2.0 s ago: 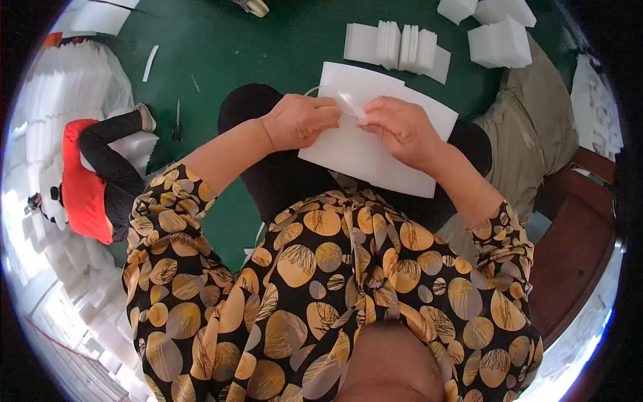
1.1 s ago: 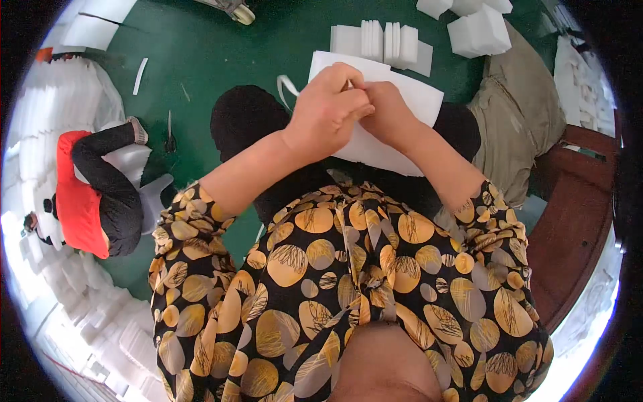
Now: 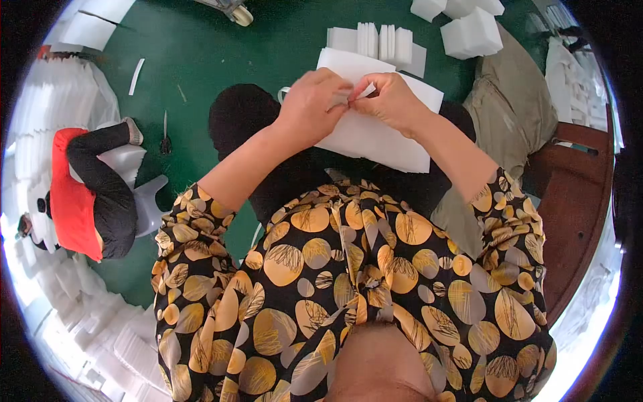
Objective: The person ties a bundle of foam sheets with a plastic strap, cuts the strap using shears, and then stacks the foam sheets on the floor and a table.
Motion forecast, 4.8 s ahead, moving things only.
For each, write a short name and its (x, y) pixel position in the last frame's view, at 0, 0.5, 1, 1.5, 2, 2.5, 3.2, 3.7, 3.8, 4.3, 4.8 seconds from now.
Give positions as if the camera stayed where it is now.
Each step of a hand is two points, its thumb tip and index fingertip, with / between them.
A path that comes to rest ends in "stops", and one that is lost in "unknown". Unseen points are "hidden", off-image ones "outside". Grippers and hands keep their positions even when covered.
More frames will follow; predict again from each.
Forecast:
bundle of long white foam sheets: (380, 119) (380, 119) (380, 119) (380, 119) (380, 119) (380, 119) (380, 119) (380, 119) (368, 107) (373, 112) (415, 124)
white plastic strap: (354, 97) (353, 100) (363, 99) (351, 92) (348, 93) (352, 94) (349, 87) (357, 81) (356, 82) (439, 69) (439, 69)
left hand: (345, 97)/(348, 89) (345, 96)/(346, 91) (355, 98)/(352, 93) (341, 93)/(341, 88) (341, 92)/(345, 89) (351, 97)/(347, 88) (347, 92)/(340, 86) (352, 86)/(341, 84) (351, 86)/(340, 84) (272, 76)/(270, 71) (186, 169)/(185, 168)
right hand: (351, 105)/(351, 102) (356, 103)/(354, 100) (370, 99)/(371, 95) (354, 92)/(359, 88) (358, 92)/(361, 91) (369, 97)/(370, 94) (384, 88)/(372, 78) (364, 77)/(353, 67) (362, 79)/(352, 69) (397, 93)/(390, 68) (461, 145)/(474, 98)

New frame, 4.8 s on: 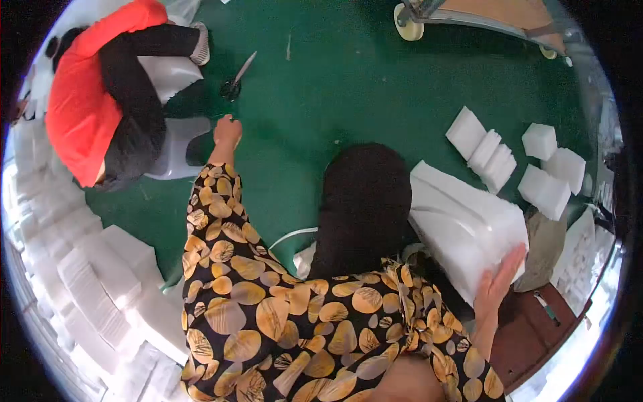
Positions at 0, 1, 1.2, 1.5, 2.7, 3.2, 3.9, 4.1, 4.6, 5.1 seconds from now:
bundle of long white foam sheets: (467, 229) (484, 229) (478, 221) (482, 192) (483, 135) (483, 135) (483, 135) (483, 135) (475, 149) (484, 151)
black-handled shears: (236, 80) (232, 109) (270, 116) (403, 42) (517, 235) (531, 213) (527, 175) (467, 72) (219, 151) (241, 147)
white plastic strap: (457, 213) (457, 213) (457, 213) (457, 213) (479, 82) (488, 104) (247, 42) stops
left hand: (234, 119)/(232, 116) (245, 124)/(243, 127) (271, 121)/(270, 125) (388, 95)/(390, 75) (498, 95)/(490, 87) (529, 149)/(526, 140) (543, 186)/(538, 178) (456, 38)/(472, 64) (221, 134)/(226, 132) (229, 100)/(233, 102)
right hand: (489, 269)/(514, 245) (536, 258)/(550, 239) (531, 262)/(543, 247) (540, 257)/(551, 242) (526, 248)/(499, 225) (546, 220)/(515, 202) (500, 209)/(535, 179) (486, 171)/(524, 145) (531, 223)/(544, 213) (512, 195)/(544, 182)

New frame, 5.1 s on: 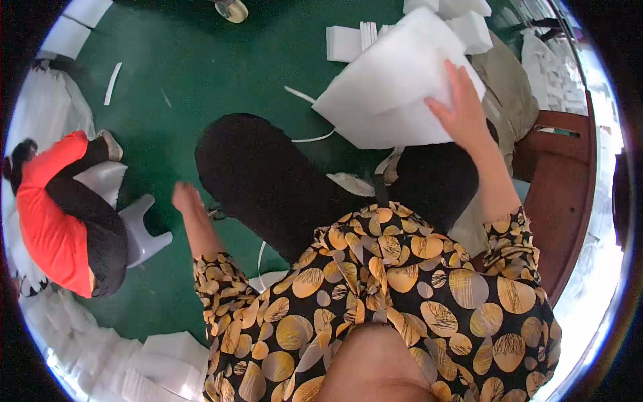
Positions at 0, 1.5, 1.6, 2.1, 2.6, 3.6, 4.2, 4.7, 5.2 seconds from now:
bundle of long white foam sheets: (400, 85) (394, 85) (395, 83) (402, 92) (364, 96) (263, 138) (256, 146) (254, 140) (258, 137)
left hand: (183, 182)/(187, 182) (309, 99)/(318, 103) (312, 87)/(326, 91) (307, 98)/(316, 104) (251, 67)/(257, 84) (272, 112)/(270, 82) (263, 125)/(251, 94) (207, 137)/(181, 118) (167, 139)/(147, 135)
right hand: (430, 100)/(450, 63) (435, 95)/(455, 61) (439, 92)/(458, 61) (464, 101)/(481, 75) (448, 106)/(459, 85) (285, 106)/(284, 76) (285, 107)/(285, 76) (274, 122)/(267, 93) (296, 106)/(294, 78)

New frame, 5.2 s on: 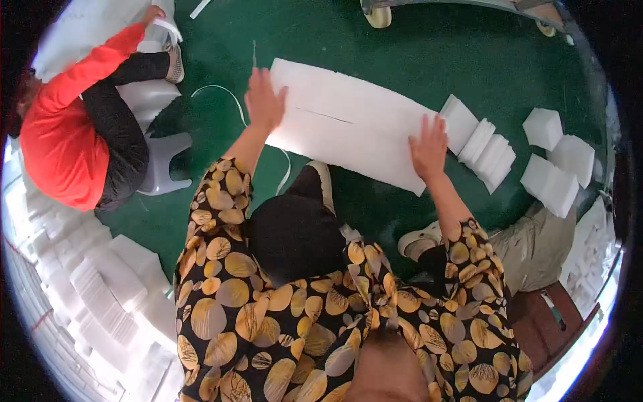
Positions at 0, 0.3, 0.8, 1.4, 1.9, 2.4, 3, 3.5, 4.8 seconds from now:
bundle of long white foam sheets: (350, 123) (348, 120) (395, 101) (383, 109) (367, 115) (376, 116) (379, 123) (367, 111) (338, 94)
left hand: (284, 87)/(264, 70) (265, 97)/(281, 104) (325, 164)/(309, 106) (253, 76)/(285, 81) (273, 96)/(279, 96) (365, 154)/(377, 110) (358, 156)/(374, 115) (394, 125)/(386, 114) (348, 106)/(360, 92)
right hand: (408, 140)/(421, 118) (443, 140)/(433, 142) (467, 159)/(453, 146) (476, 146)/(470, 136) (453, 135)/(453, 131) (400, 138)/(410, 120) (397, 139)/(408, 130) (408, 139)/(420, 140) (396, 126)/(425, 116)

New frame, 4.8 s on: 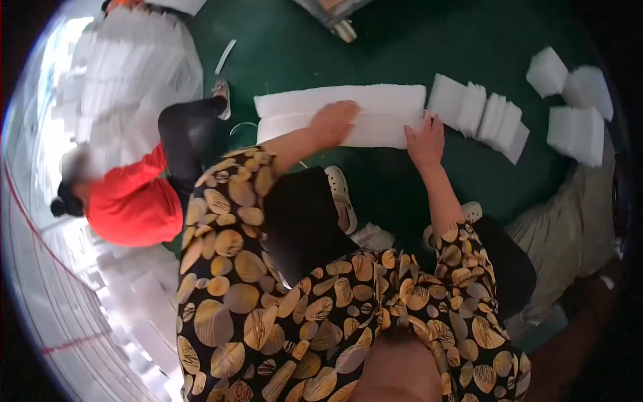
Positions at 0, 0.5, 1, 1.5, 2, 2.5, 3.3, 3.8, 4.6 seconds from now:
bundle of long white foam sheets: (342, 117) (356, 114) (357, 110) (359, 114) (362, 102) (361, 117) (362, 125) (359, 126) (363, 122)
left hand: (351, 124)/(358, 109) (277, 116)/(280, 114) (277, 112)/(282, 118) (279, 101)/(287, 110) (237, 115)/(266, 109) (270, 115)/(278, 120) (265, 118)/(265, 126) (262, 120)/(263, 129) (427, 132)/(442, 126)
right hand: (402, 130)/(424, 112) (425, 125)/(451, 116) (425, 122)/(447, 114) (427, 125)/(448, 117) (474, 128)/(457, 122) (445, 122)/(455, 122) (438, 112)/(436, 119) (440, 137)/(436, 137) (428, 145)/(443, 138)

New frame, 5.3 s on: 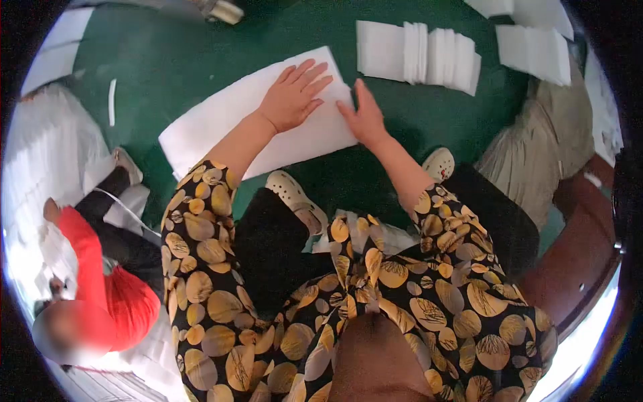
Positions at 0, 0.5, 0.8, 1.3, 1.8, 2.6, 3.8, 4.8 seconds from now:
bundle of long white foam sheets: (259, 121) (278, 133) (279, 128) (288, 128) (272, 118) (259, 73) (238, 57) (240, 79)
left hand: (317, 102)/(327, 79) (307, 131)/(299, 101) (200, 145)/(186, 155) (204, 144)/(217, 146) (155, 159)/(182, 144) (169, 109)/(159, 112) (256, 124)/(262, 122) (284, 74)/(250, 40)
right hand: (339, 104)/(360, 79) (362, 109)/(371, 94) (363, 100)/(377, 92) (372, 95)/(368, 97) (404, 67)/(376, 70) (367, 53)/(361, 58) (326, 101)/(324, 92) (309, 105)/(303, 84)

